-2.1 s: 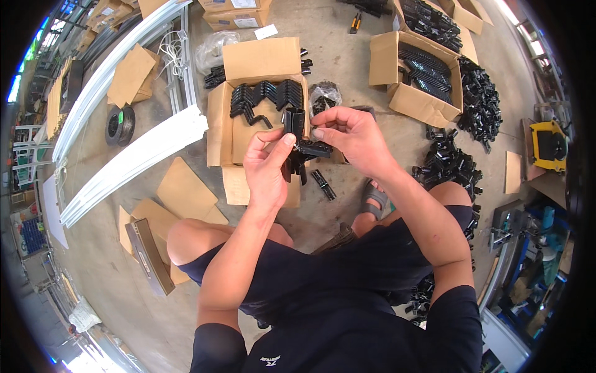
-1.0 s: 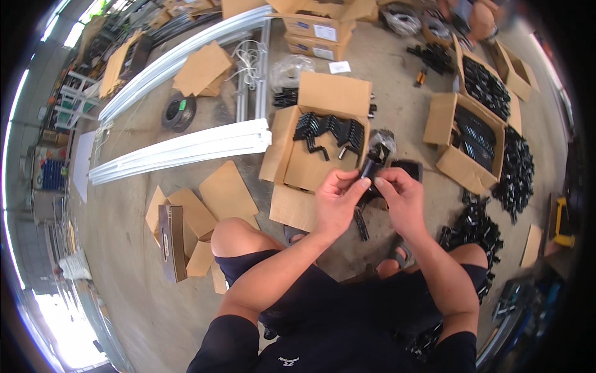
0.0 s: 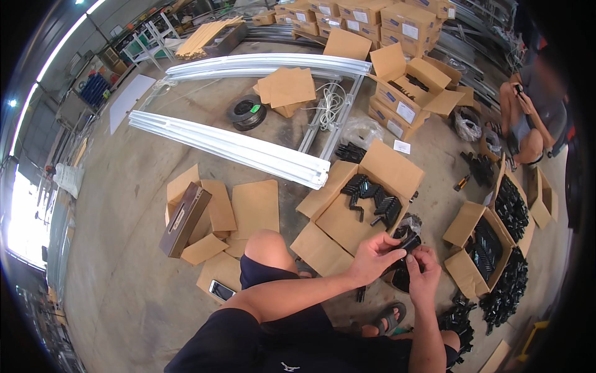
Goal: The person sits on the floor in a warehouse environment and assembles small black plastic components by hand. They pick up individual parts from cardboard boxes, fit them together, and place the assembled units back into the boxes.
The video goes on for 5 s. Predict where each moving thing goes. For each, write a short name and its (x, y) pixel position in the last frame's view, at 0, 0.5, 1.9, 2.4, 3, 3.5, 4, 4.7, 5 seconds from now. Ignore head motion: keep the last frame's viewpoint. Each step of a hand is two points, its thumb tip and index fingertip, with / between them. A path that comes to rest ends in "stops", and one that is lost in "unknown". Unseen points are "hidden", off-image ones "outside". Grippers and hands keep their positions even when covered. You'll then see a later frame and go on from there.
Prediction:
left hand: (401, 253)/(401, 246) (405, 254)/(404, 247) (408, 252)/(406, 245) (408, 254)/(406, 246) (408, 254)/(406, 247) (404, 248)/(403, 242) (393, 235)/(390, 233) (403, 260)/(416, 235) (403, 261)/(415, 243)
right hand: (411, 257)/(412, 258) (413, 257)/(415, 256) (417, 255)/(417, 255) (417, 256)/(417, 258) (418, 257)/(419, 257) (419, 254)/(418, 247) (402, 261)/(409, 247) (435, 246)/(429, 241) (425, 252)/(419, 248)

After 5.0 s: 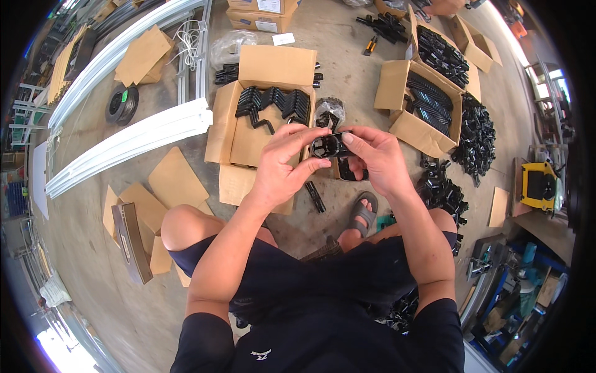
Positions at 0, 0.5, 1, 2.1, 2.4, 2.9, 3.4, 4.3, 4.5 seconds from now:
black multi-way tube connector: (330, 146) (340, 156) (338, 159) (269, 134) (254, 125) (262, 123) (279, 133) (308, 163) (315, 165)
left hand: (324, 161)/(326, 133) (325, 171)/(330, 148) (320, 171)/(327, 148) (259, 128)/(262, 119) (238, 120)/(246, 111) (258, 122)/(255, 109) (287, 140)/(278, 125) (313, 172)/(310, 158) (318, 176)/(316, 159)
right hand: (347, 136)/(340, 135) (335, 171)/(335, 145) (334, 174)/(334, 145) (326, 123)/(328, 123) (324, 123)/(326, 125) (346, 141)/(352, 144) (349, 149)/(353, 149) (325, 142)/(318, 136) (321, 164)/(316, 148)

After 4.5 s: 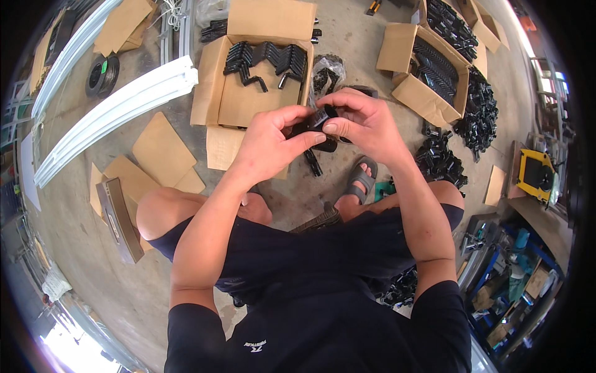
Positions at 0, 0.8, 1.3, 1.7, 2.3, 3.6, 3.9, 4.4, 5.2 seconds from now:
black multi-way tube connector: (319, 125) (318, 125) (315, 125) (312, 125) (317, 122) (319, 125) (316, 124) (319, 125) (271, 58)
left hand: (321, 137)/(319, 118) (309, 138)/(304, 119) (314, 136)/(309, 117) unknown
right hand: (326, 123)/(320, 105) (347, 115)/(335, 104) (329, 130)/(324, 120) (330, 136)/(318, 122) (337, 131)/(336, 93) (328, 121)/(326, 111) (328, 121)/(327, 114) (327, 117)/(324, 112) (321, 91)/(325, 86)

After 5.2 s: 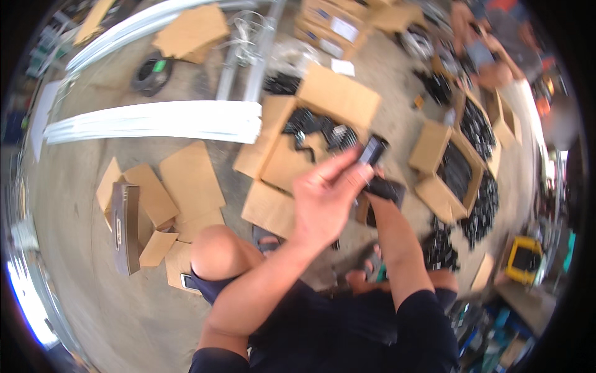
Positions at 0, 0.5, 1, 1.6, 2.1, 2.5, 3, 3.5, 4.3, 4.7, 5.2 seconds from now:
black multi-way tube connector: (370, 170) (370, 169) (364, 151) (379, 173) (391, 199) (391, 196) (390, 193) (394, 192) stops
left hand: (366, 171)/(358, 148) (369, 172)/(364, 151) (364, 149)/(359, 133) (375, 170)/(369, 152) (386, 189)/(385, 169) (389, 195)/(386, 173) stops
right hand: (358, 173)/(362, 170) (366, 176)/(370, 172) (371, 201)/(370, 196) (386, 226)/(385, 218) (418, 203)/(418, 194) (403, 194)/(401, 192) (400, 198)/(398, 197) (398, 199)/(400, 193) (401, 202)/(402, 198) stops

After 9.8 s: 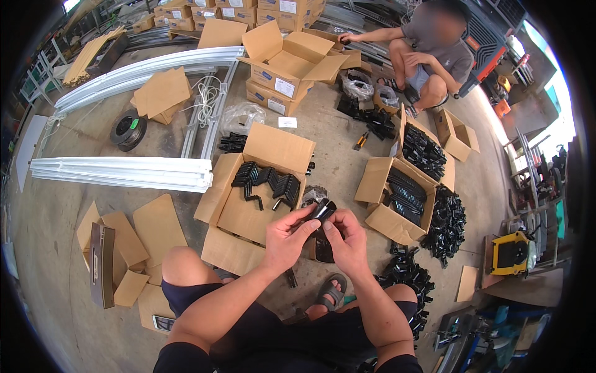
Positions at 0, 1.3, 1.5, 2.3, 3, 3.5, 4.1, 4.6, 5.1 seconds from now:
black multi-way tube connector: (320, 216) (443, 226) (439, 288) hidden hidden hidden hidden hidden hidden
black angled tube connector: (281, 200) (281, 200) (281, 200) (281, 200) (281, 200) (274, 204) (311, 215) (308, 211) (317, 210)
left hand: (315, 224)/(315, 206) (297, 205)/(305, 195) (311, 235)/(316, 230) (270, 297)/(267, 289) (229, 149)/(243, 151) (225, 152)/(238, 153) (314, 232)/(313, 207) (313, 217)/(318, 215) (314, 217)/(318, 218)
right hand: (326, 225)/(328, 224) (446, 230)/(452, 220) (446, 293)/(449, 291) (445, 295)/(445, 292) (280, 203)/(279, 197) (277, 213)/(276, 208) (311, 207)/(319, 197) (357, 212)/(358, 206) (333, 216)/(332, 210)

